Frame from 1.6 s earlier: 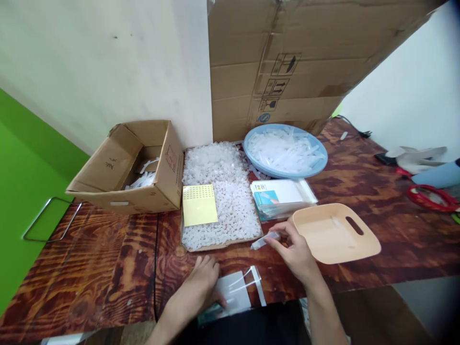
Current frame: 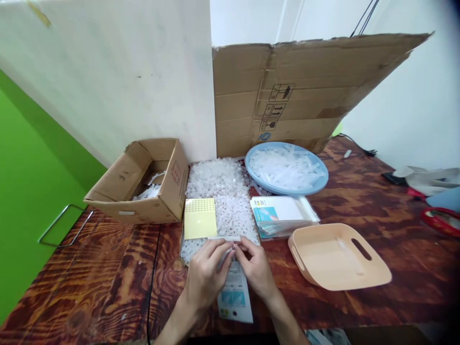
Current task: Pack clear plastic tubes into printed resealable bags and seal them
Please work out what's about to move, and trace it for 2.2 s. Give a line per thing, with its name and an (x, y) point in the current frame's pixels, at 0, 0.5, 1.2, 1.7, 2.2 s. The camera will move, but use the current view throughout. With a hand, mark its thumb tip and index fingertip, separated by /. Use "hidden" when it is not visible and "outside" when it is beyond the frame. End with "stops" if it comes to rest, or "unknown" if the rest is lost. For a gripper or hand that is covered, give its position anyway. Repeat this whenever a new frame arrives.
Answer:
printed resealable bag: (234, 286) (226, 273) (234, 257) (211, 245) (210, 230)
white adhesive backing strip: (227, 239) (194, 219) hidden hidden hidden
left hand: (230, 253)/(236, 245) (188, 213)/(192, 212) (180, 224)/(185, 211) (207, 244)/(209, 240) (199, 240)/(202, 237)
right hand: (232, 245)/(229, 250) (228, 244)/(220, 245) (245, 226)/(240, 222) (230, 237)/(229, 228) (231, 238)/(226, 237)

